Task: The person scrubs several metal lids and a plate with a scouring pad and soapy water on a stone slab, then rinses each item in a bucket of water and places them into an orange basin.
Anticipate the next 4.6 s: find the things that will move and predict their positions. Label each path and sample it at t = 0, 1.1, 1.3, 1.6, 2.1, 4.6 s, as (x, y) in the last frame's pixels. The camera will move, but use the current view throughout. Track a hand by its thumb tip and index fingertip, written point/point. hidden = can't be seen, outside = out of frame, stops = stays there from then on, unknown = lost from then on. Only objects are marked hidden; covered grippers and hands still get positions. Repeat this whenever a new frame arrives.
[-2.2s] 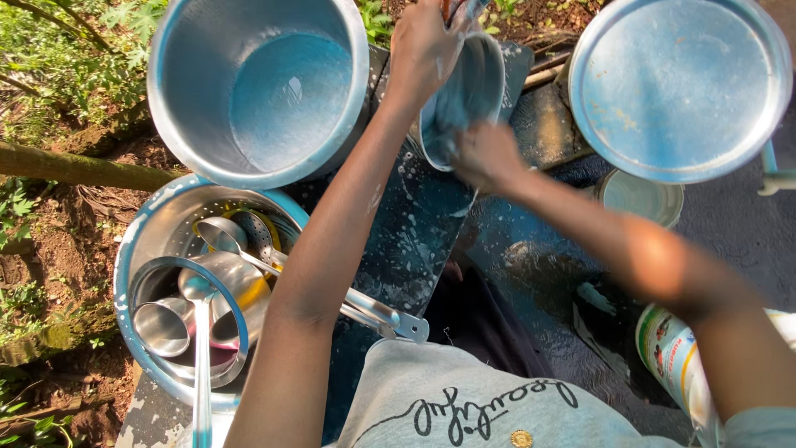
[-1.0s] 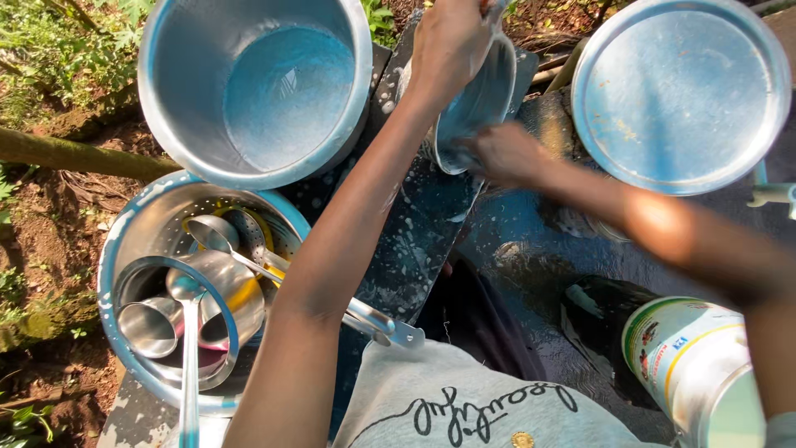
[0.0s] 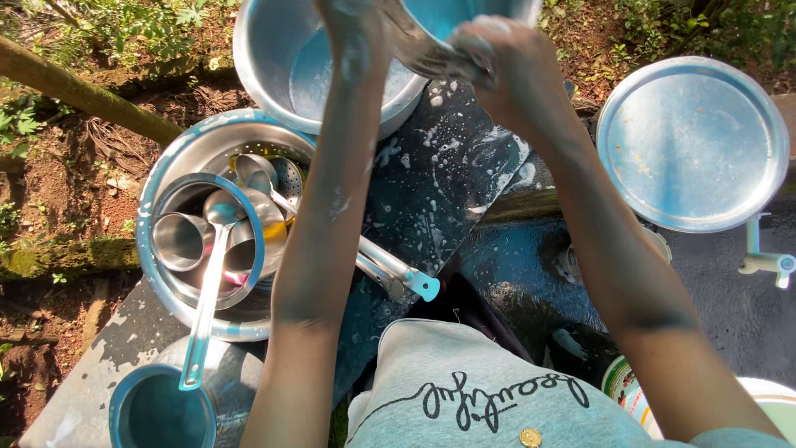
steel saucepan with orange handle: (454, 25) (348, 44) (361, 19) stops
grey scouring pad: (470, 60) (393, 12) (525, 21) (659, 73) (743, 148) hidden
round metal lid: (692, 144) (692, 144) (692, 144) (692, 144) (709, 112) (710, 175)
left hand: outside (340, 15)/(335, 5) (525, 30)/(527, 10) (645, 77)/(648, 61) (621, 116)/(601, 100) (637, 114)/(642, 103)
right hand: (456, 60)/(454, 52) (390, 29)/(389, 15) (511, 12)/(523, 19) (676, 74)/(678, 64) (770, 159)/(770, 154) unknown

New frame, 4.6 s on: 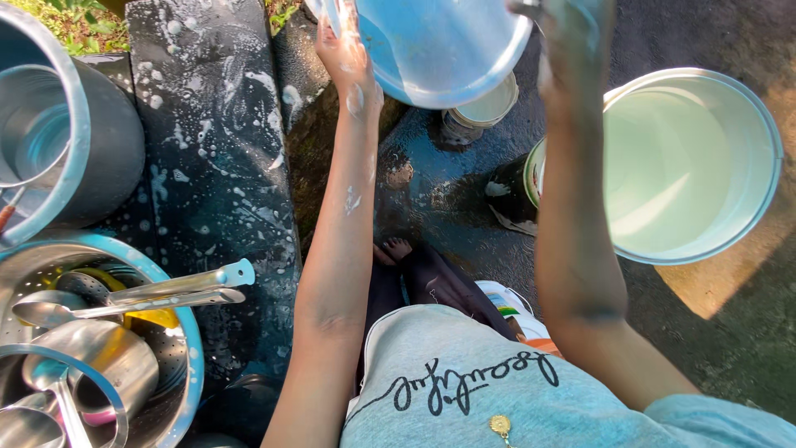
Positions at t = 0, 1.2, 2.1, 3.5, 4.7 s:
round metal lid: (429, 19) (489, 128) (496, 103) (507, 114) (513, 128)
white plastic tap: outside outside (550, 14) (530, 69) (530, 69)
left hand: (347, 15)/(345, 1) (433, 135)/(431, 128) (448, 104)/(450, 108) (468, 119)/(466, 115) (479, 135)/(480, 133)

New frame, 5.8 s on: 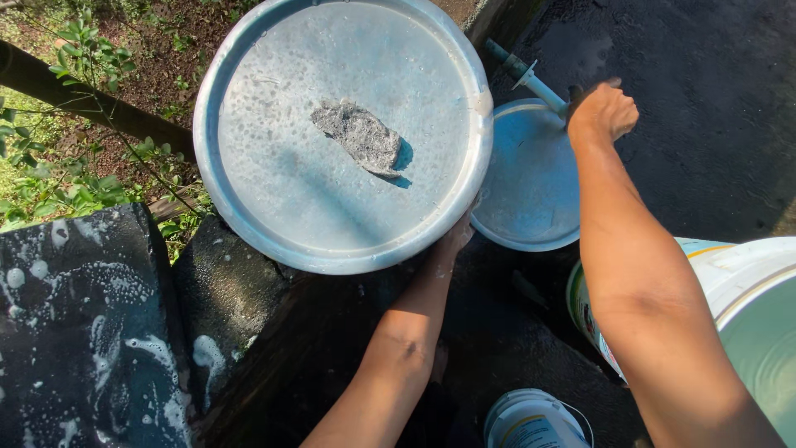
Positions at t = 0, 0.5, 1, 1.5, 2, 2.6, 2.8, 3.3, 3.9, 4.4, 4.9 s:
grey scouring pad: (358, 136) (358, 136) (358, 136) (358, 136) (332, 95) (294, 38) (307, 9) outside outside outside outside
round metal lid: (529, 175) (492, 189) (549, 187) (657, 135) outside outside outside outside outside outside outside
white plastic tap: (585, 109) (568, 113) stops
left hand: (467, 197)/(469, 184) (451, 208)/(440, 196) (518, 293)/(527, 246) outside/(545, 319) outside outside outside outside outside outside outside
right hand: (581, 91)/(607, 93) (518, 197)/(537, 189) (549, 177)/(528, 183) (617, 72)/(584, 65) outside (250, 100)/(232, 49) (286, 88)/(293, 31) outside outside outside outside

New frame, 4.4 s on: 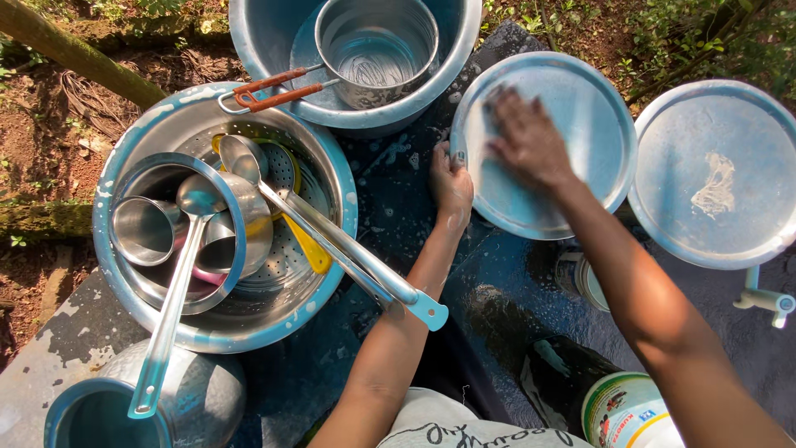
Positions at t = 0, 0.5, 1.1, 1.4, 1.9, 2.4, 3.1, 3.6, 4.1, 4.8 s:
grey scouring pad: (500, 102) (560, 125) (471, 136) (533, 167) (554, 162) (590, 109) (482, 175) (508, 209) (491, 160) (595, 124)
round metal lid: (544, 144) (532, 130) (529, 121) (525, 149) (534, 156) (520, 139) (542, 149) stops
left hand: (459, 153)/(457, 141) (455, 147)/(449, 143) (448, 134)/(442, 118) (453, 156)/(437, 126) (458, 153)/(449, 120) (454, 157)/(444, 116) (456, 153)/(458, 121) (455, 148)/(458, 118) (453, 152)/(457, 120) (459, 155)/(451, 114)
right hand: (493, 150)/(496, 108) (510, 161)/(531, 112) (478, 179)/(472, 134) (511, 198)/(524, 153) (514, 183)/(541, 137) (543, 136)/(580, 101) (491, 191)/(474, 175) (524, 224)/(501, 196) (496, 193)/(500, 148) (547, 150)/(576, 110)

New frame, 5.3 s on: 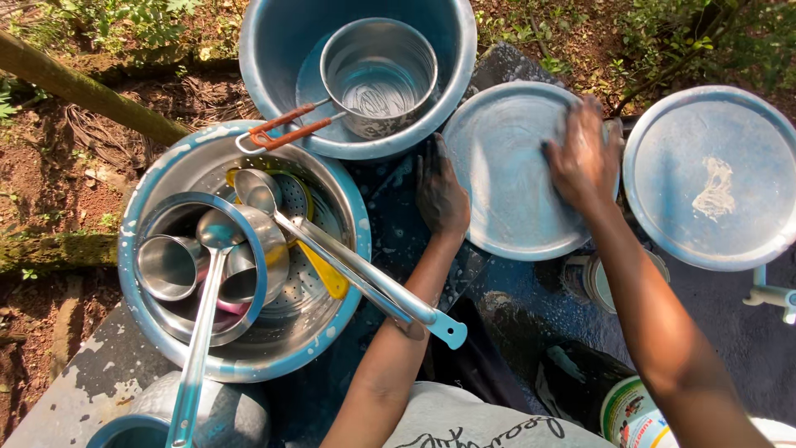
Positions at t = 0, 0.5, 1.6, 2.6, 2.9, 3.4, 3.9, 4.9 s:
grey scouring pad: (582, 115) (559, 102) (592, 159) (567, 86) (670, 188) (578, 239) (570, 144) (557, 195)
round metal lid: (527, 171) (526, 171) (618, 118) (625, 192) (619, 158) (600, 143) (618, 135) (617, 152)
left hand: (448, 170)/(437, 134) (443, 177)/(439, 143) (522, 180)/(526, 157) (522, 212)/(541, 197) (516, 188)/(541, 160) (493, 158)/(525, 137) (515, 171)/(537, 141) (515, 181)/(534, 151)
right hand: (537, 144)/(562, 106) (527, 136)/(544, 96) (573, 207)/(622, 147) (569, 165)/(565, 87) (679, 171)/(736, 132) (558, 297)/(551, 229) (537, 224)/(567, 143) (727, 47)/(773, 9)

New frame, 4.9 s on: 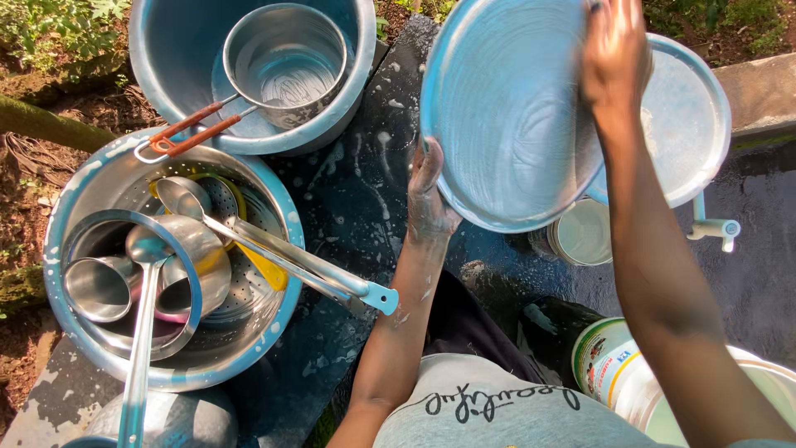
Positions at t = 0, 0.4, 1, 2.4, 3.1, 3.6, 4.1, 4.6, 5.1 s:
grey scouring pad: (471, 153) (471, 171) (496, 136) (619, 138) (599, 138) (592, 134) (529, 50) (558, 99) (473, 136)
round metal lid: (522, 106) (518, 95) (520, 110) (423, 148) (437, 145) stops
round metal lid: (653, 122) (653, 122) (653, 122) (653, 122) (649, 148) hidden (550, 122) (494, 121) (497, 127)
left hand: (430, 144)/(450, 114) (425, 118)/(445, 106) (437, 142)/(458, 117) (372, 190)/(352, 180) (469, 145)/(458, 113) (528, 128)/(518, 107) (457, 136)/(459, 97) (421, 148)/(420, 111) (439, 137)/(435, 111)
right hand: outside (457, 245)/(466, 171) (475, 208)/(492, 136) (640, 117)/(638, 118) (595, 180)/(585, 134) (594, 171)/(578, 143) (492, 137)/(524, 64) (500, 160)/(536, 86) (476, 197)/(480, 139)

